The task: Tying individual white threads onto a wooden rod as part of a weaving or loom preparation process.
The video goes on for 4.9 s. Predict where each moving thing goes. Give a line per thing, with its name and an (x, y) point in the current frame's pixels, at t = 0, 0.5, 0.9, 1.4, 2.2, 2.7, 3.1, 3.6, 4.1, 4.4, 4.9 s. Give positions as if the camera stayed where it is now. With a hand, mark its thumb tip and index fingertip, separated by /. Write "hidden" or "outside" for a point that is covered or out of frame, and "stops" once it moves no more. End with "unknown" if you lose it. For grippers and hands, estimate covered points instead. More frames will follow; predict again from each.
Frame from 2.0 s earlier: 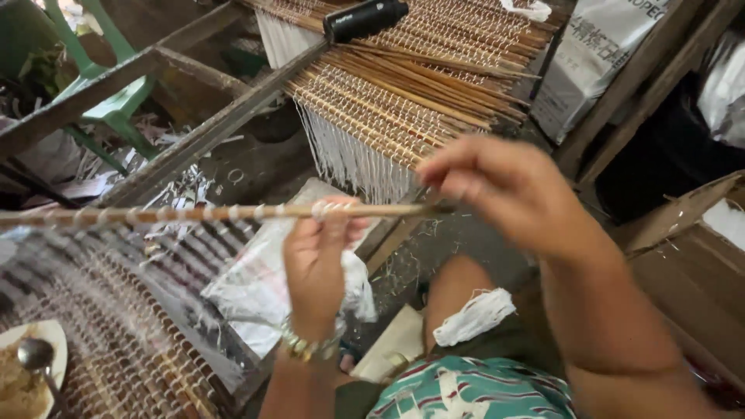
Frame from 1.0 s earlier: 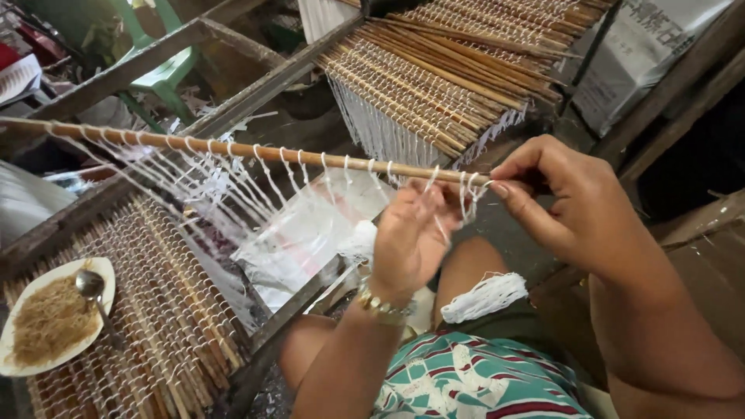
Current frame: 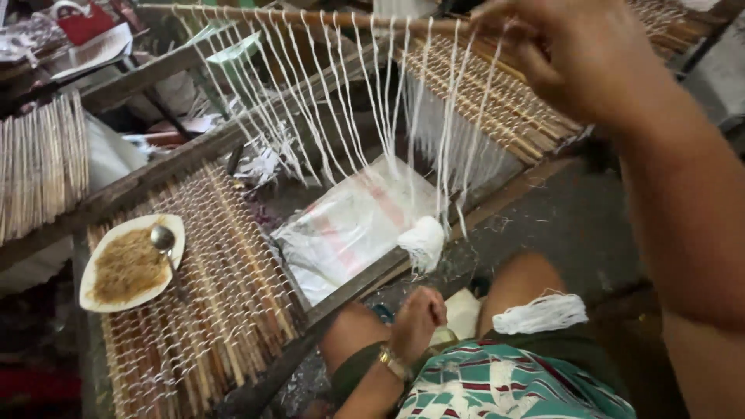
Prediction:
wooden rod with white threads: (320, 19) (296, 113) (294, 186) (254, 217) hidden hidden hidden hidden hidden hidden hidden
wooden rod with white threads: hidden hidden hidden hidden hidden hidden hidden (547, 58) (497, 151) (510, 201) (520, 201)
bundle of white threads: (423, 242) (423, 242) (423, 242) (423, 242) (428, 255) (423, 235) (430, 226) (518, 256) (400, 216) (392, 206) (413, 193)
left hand: (432, 293)/(435, 313) (440, 318)/(443, 325) (441, 317)/(443, 318) (439, 321)/(442, 317) (391, 291)/(404, 290) (395, 198)/(388, 212) (408, 199)/(406, 197) (520, 255)/(513, 243) (380, 169)/(364, 168) (334, 162)/(346, 162) (364, 152)/(375, 150)
right hand: (509, 39)/(494, 20) (406, 142)/(393, 137) (376, 228)/(358, 216) (299, 292)/(291, 276) (401, 235)/(402, 202) (416, 216)/(416, 180) (494, 158)/(501, 146) (587, 103)/(595, 101) (633, 181)/(634, 188) (654, 217)/(652, 222) (653, 222)/(651, 224)

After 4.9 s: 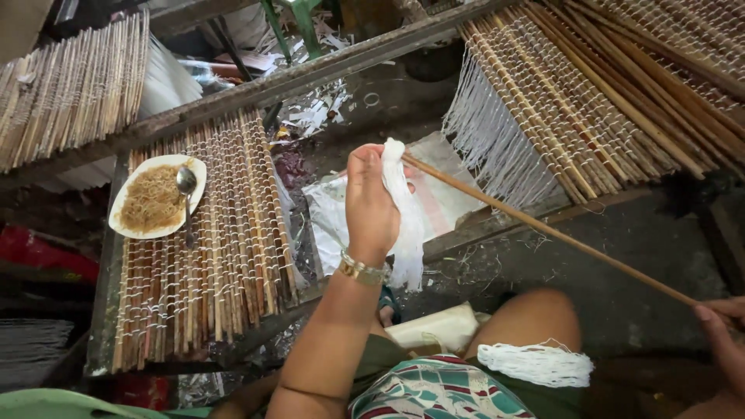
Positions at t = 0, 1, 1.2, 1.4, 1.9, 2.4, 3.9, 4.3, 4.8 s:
wooden rod with white threads: (553, 233) (449, 250) (593, 354) (557, 317) (489, 294) (482, 287) (497, 270) (508, 247) (577, 211)
bundle of white threads: (404, 215) (579, 335) (541, 315) (522, 330) (528, 332) (528, 324) (534, 318) (597, 312) (651, 299)
left hand: (371, 154)/(384, 153) (405, 216)/(408, 201) (492, 303)/(516, 288) (411, 256)/(429, 240) (524, 338)/(531, 321) (506, 320)/(517, 320) (464, 266)/(469, 295) (382, 219)/(391, 229) (396, 219)/(413, 247)
right hand: (702, 306)/(699, 306) (635, 340)/(625, 326) (549, 351)/(552, 326) (606, 352)/(600, 325) (567, 340)/(555, 318) (553, 332)/(561, 316) (561, 320)/(560, 305) (636, 321)/(633, 316) unknown

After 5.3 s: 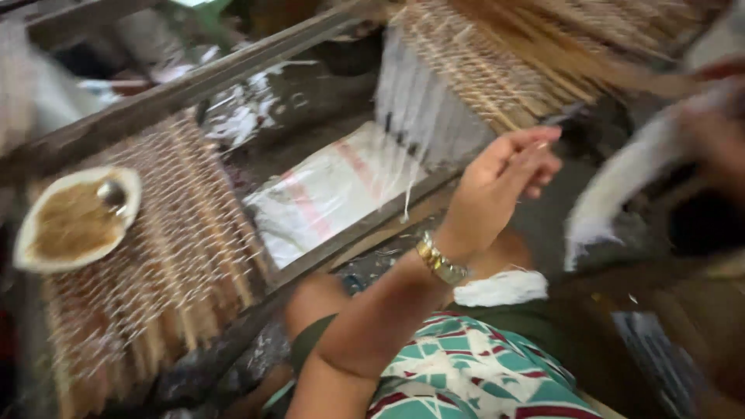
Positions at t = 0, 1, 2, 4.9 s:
wooden rod with white threads: (576, 61) (420, 117) (385, 98) (408, 194)
bundle of white threads: (623, 175) (571, 227) (544, 226) (556, 245)
left hand: (529, 150)/(541, 141) (531, 176)/(544, 182) (543, 187)/(547, 190) (523, 208)/(523, 209)
right hand: (664, 130)/(676, 97) (599, 195)/(604, 195) (587, 192)/(583, 178) unknown

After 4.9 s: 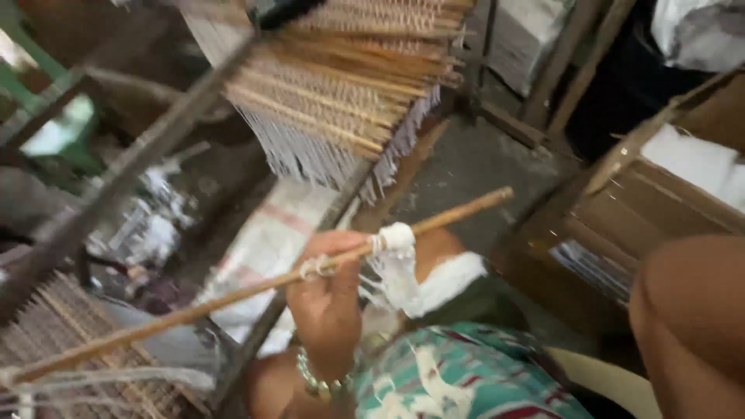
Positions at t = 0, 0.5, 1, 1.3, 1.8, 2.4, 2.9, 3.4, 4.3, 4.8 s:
wooden rod with white threads: (233, 298) (228, 308) (190, 286) (177, 270) (210, 228) (201, 225) (206, 219) (195, 222) (245, 202) (302, 130)
bundle of white threads: (398, 268) (387, 271) (360, 266) (370, 256) (389, 252) (392, 250) (389, 246) (395, 246) (387, 244) (433, 184)
left hand: (350, 252)/(360, 247) (336, 261)/(350, 253) (332, 236)/(342, 227) (339, 227)/(353, 213) (344, 219)/(355, 233) (384, 230)/(374, 219) (332, 225)/(339, 207) (331, 228)/(340, 228) (220, 228)/(233, 237) (235, 227)/(264, 240)

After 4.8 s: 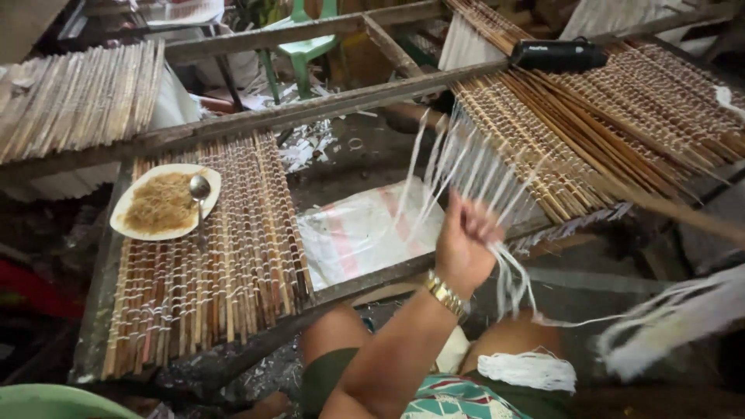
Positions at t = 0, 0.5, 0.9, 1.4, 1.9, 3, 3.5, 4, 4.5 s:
wooden rod with white threads: (546, 161) (605, 144) (500, 170) (472, 172) (483, 155) (465, 150) (458, 152) (452, 155) (455, 160)
bundle of white threads: (634, 282) (686, 269) (618, 323) (643, 313) (641, 308) (617, 326) (607, 321) (617, 329) (617, 333)
left hand: (453, 194)/(467, 218) (608, 235)/(620, 233) (628, 243)/(639, 244) (640, 303)/(637, 288) (644, 312)/(641, 295) (620, 273)/(618, 254) (629, 292)/(628, 292) (631, 300)/(627, 295) (620, 290)/(603, 274)

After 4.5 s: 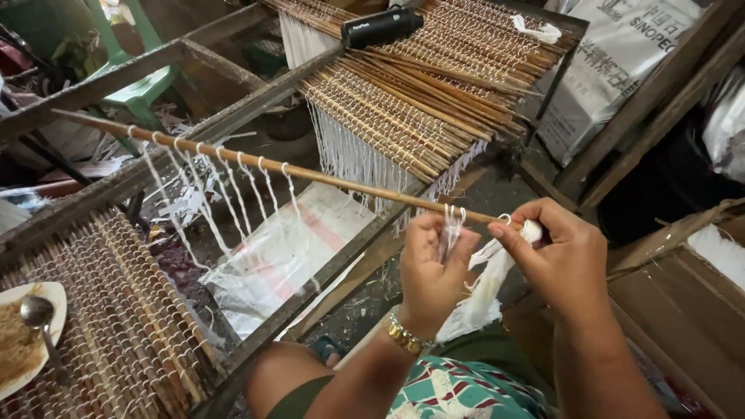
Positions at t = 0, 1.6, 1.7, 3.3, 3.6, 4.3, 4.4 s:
wooden rod with white threads: (297, 171) (287, 162) (296, 164) (407, 114) (418, 130) (312, 166) (313, 169)
bundle of white threads: (492, 270) (471, 261) (467, 257) hidden (568, 233) (500, 265) (499, 265)
left hand: (476, 235)/(461, 226) (402, 206)/(413, 227) (377, 199)/(390, 215) (275, 127)/(270, 85) (405, 207)/(419, 202) (500, 242)/(499, 244) (454, 222)/(471, 224)
right hand: (495, 228)/(514, 226) (483, 215)/(476, 204) (487, 213)/(483, 205) unknown

